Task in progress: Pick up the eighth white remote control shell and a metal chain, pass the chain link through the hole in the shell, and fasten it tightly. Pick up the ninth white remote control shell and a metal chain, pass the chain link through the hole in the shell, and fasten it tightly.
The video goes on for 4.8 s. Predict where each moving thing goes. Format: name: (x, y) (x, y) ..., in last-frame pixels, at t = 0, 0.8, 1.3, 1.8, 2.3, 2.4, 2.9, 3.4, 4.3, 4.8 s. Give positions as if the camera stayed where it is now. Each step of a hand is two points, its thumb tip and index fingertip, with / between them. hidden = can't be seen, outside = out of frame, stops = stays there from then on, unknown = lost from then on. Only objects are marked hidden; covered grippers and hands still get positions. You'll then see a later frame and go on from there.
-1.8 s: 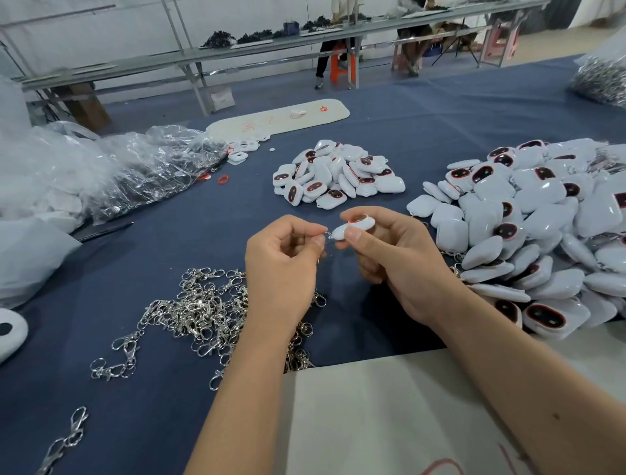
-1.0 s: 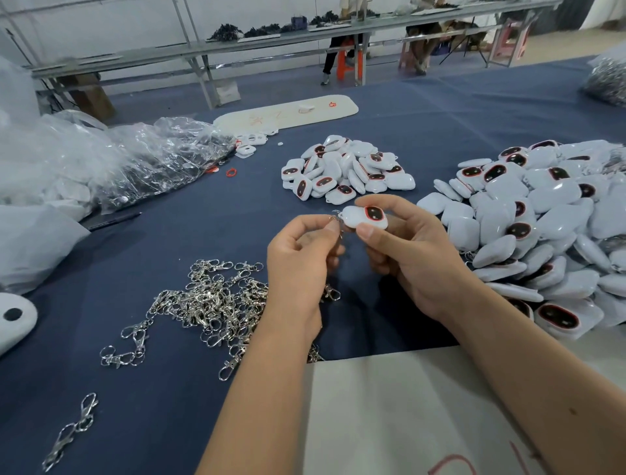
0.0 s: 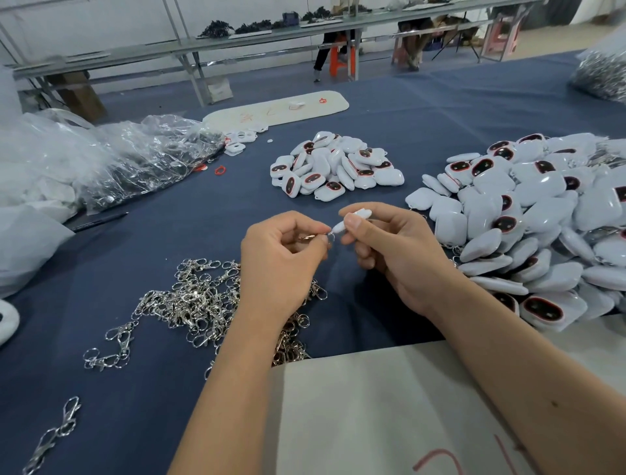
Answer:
white remote control shell: (351, 220) (341, 218) (341, 219) (351, 218) (420, 198) (436, 194) (431, 214) (424, 238) stops
white remote control shell: (330, 191) (330, 191) (330, 191) (330, 191) (330, 191) (330, 191) (330, 191) (327, 198) (324, 210) (345, 256)
metal chain with clasp: (321, 238) (318, 214) (317, 219) (316, 245) (391, 210) (407, 215) (423, 231) (440, 248) stops
metal chain with clasp: hidden hidden hidden hidden hidden hidden (314, 279) (310, 272) (305, 259) (306, 259)
left hand: (326, 237)/(329, 234) (322, 228)/(323, 220) (315, 230)/(321, 227) (324, 244)/(332, 245) (326, 243)/(334, 236) (325, 246)/(331, 239) (329, 284)/(321, 274) (303, 264)/(306, 270) (302, 239)/(304, 241) (312, 259)/(312, 256)
right hand: (350, 220)/(341, 218) (341, 230)/(337, 208) (339, 232)/(338, 211) (351, 217)/(344, 205) (406, 192)/(414, 185) (419, 193)/(450, 176) (369, 218)/(375, 193) (315, 221)/(318, 192) (319, 233)/(310, 210) (339, 250)/(335, 242)

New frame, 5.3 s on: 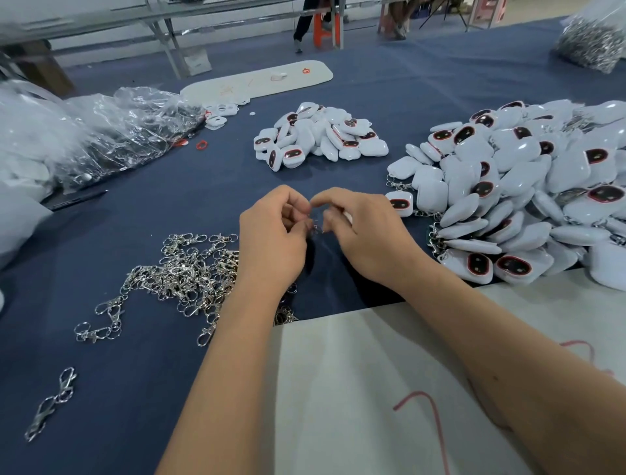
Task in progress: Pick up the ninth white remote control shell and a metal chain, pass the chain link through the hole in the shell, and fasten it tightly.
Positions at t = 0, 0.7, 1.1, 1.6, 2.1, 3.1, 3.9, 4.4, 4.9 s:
white remote control shell: (346, 216) (354, 214) (356, 211) (355, 210) (356, 209) stops
metal chain with clasp: (315, 227) (321, 221) (325, 218) (325, 224) (326, 216) (323, 203) stops
left hand: (300, 226)/(310, 216) (305, 219)/(319, 211) (319, 212)/(319, 209) (318, 209)/(320, 215) (317, 213)/(319, 219) (318, 210)/(312, 213) (317, 206)/(319, 209) stops
right hand: (331, 210)/(314, 205) (324, 213)/(322, 220) (332, 211)/(330, 212) (334, 207)/(329, 209) (332, 208)/(328, 208) (333, 199)/(330, 203) (330, 204)/(326, 211) stops

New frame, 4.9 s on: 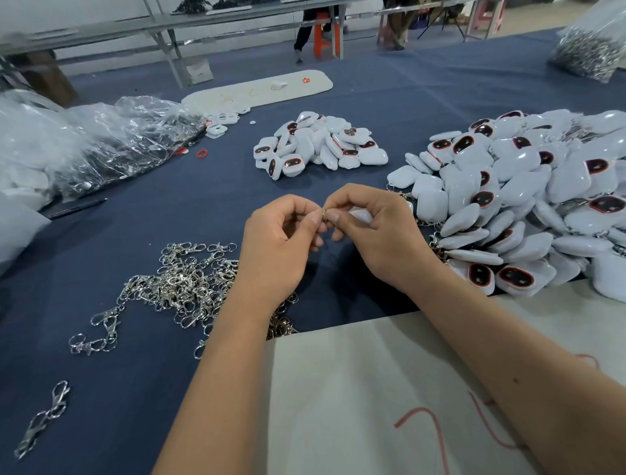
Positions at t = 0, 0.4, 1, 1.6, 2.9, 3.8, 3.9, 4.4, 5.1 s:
white remote control shell: (360, 215) (358, 218) (358, 218) hidden (358, 192) (353, 212) (353, 212) (351, 216) (354, 211)
metal chain with clasp: (324, 215) (322, 216) (322, 217) (319, 221) (329, 230) (338, 235) (338, 235) (338, 238) (341, 232)
left hand: (312, 216)/(321, 222) (311, 217)/(319, 223) (313, 214)/(319, 220) (307, 224)/(314, 229) (325, 236)/(329, 237) (325, 243)/(334, 244) (326, 243)/(333, 244) (325, 242)/(332, 244) (332, 227)/(337, 229)
right hand: (332, 215)/(326, 221) (334, 212)/(332, 221) (329, 214)/(320, 217) (330, 214)/(324, 224) (358, 200)/(345, 177) (351, 189)/(347, 210) (350, 192)/(346, 210) (350, 198)/(345, 214) (352, 187)/(346, 202)

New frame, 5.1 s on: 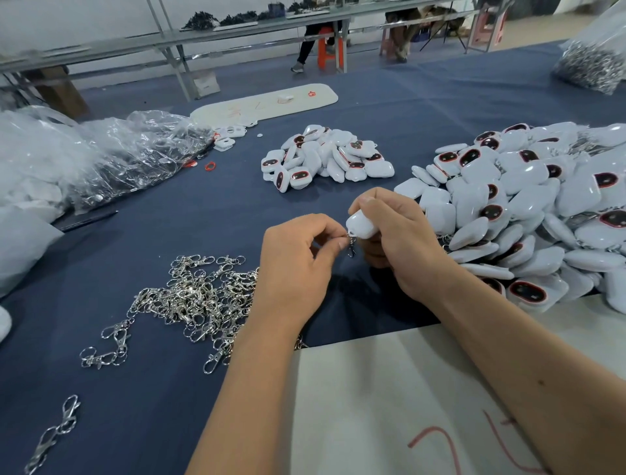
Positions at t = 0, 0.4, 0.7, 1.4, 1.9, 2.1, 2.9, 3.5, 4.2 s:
white remote control shell: (363, 224) (348, 225) (356, 211) (344, 218) (344, 209) (345, 209) (345, 210) (344, 209) (379, 195)
metal chain with clasp: (350, 246) (329, 249) (333, 234) (318, 246) (320, 212) (321, 212) (322, 218) (319, 218) (345, 215)
left hand: (340, 240)/(346, 243) (321, 243)/(324, 250) (321, 222)/(322, 217) (308, 234)/(321, 232) (315, 216)/(317, 210) (319, 219)/(315, 212) (319, 224)/(326, 221) (313, 222)/(314, 215) (323, 231)/(328, 224)
right hand: (360, 201)/(355, 216) (328, 211)/(336, 227) (339, 214)/(337, 207) (332, 225)/(328, 211) (338, 222)/(327, 201) (339, 220)/(328, 200) (340, 221)/(329, 200) (336, 221)/(328, 197) (365, 195)/(369, 187)

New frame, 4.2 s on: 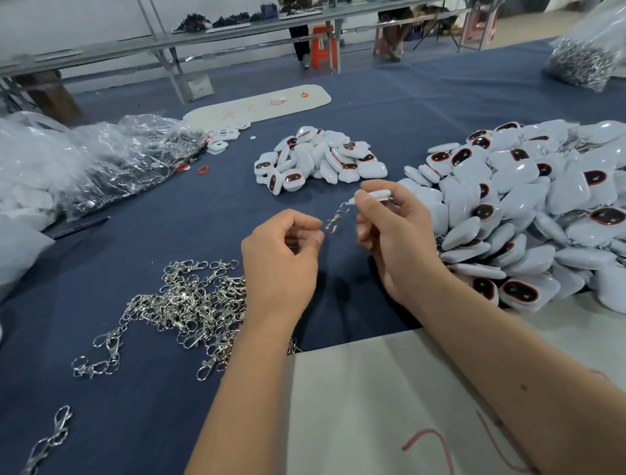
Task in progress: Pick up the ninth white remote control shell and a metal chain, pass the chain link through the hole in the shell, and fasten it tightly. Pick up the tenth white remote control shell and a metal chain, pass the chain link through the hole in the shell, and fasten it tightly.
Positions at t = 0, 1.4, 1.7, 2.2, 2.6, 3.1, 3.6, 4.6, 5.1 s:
white remote control shell: (371, 197) (403, 190) stops
white remote control shell: (293, 180) hidden (308, 190) (358, 217) (360, 231) stops
metal chain with clasp: (337, 217) (391, 207) (391, 207) hidden hidden hidden hidden hidden hidden
metal chain with clasp: hidden hidden hidden hidden (316, 240) (319, 243) (328, 246) stops
left hand: (316, 234)/(320, 227) (309, 263)/(280, 261) (292, 255)/(281, 263) (298, 235)/(292, 237) (311, 237)/(307, 240) (318, 253)/(312, 240) (319, 237)/(320, 240) (312, 234)/(320, 242) (315, 232)/(324, 238)
right hand: (357, 197)/(361, 189) (294, 211)/(261, 185) (306, 214)/(291, 196) (346, 223)/(338, 217) (328, 236)/(321, 239) (328, 240)/(324, 241) (331, 237)/(328, 224) (330, 235)/(324, 238) (329, 232)/(323, 235)

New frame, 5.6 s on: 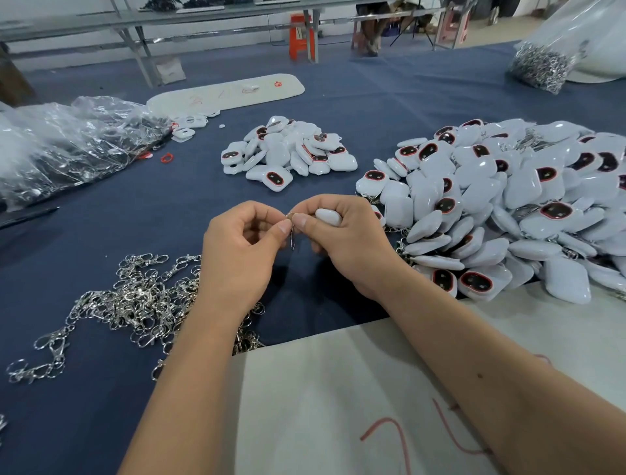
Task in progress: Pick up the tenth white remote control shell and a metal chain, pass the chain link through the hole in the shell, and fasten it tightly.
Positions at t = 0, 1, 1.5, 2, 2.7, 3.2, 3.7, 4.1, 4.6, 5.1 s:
white remote control shell: (329, 216) (324, 223) (325, 222) (326, 221) (321, 215) (326, 204) (322, 211) stops
metal chain with clasp: (291, 229) (291, 235) (291, 234) (295, 234) (295, 233) (304, 240) (304, 235) (305, 239) (303, 239) (304, 244)
left hand: (285, 225)/(287, 227) (279, 226)/(290, 232) (275, 220)/(286, 227) (278, 218)/(287, 226) (277, 225)/(287, 233) (285, 230)/(296, 239) (283, 227)/(294, 234) (285, 228)/(296, 235) stops
right hand: (296, 219)/(292, 225) (297, 226)/(289, 225) (297, 225)/(291, 227) (299, 224)/(293, 228) (309, 190)/(308, 216) (311, 194)/(315, 193) (309, 205)/(310, 208) stops

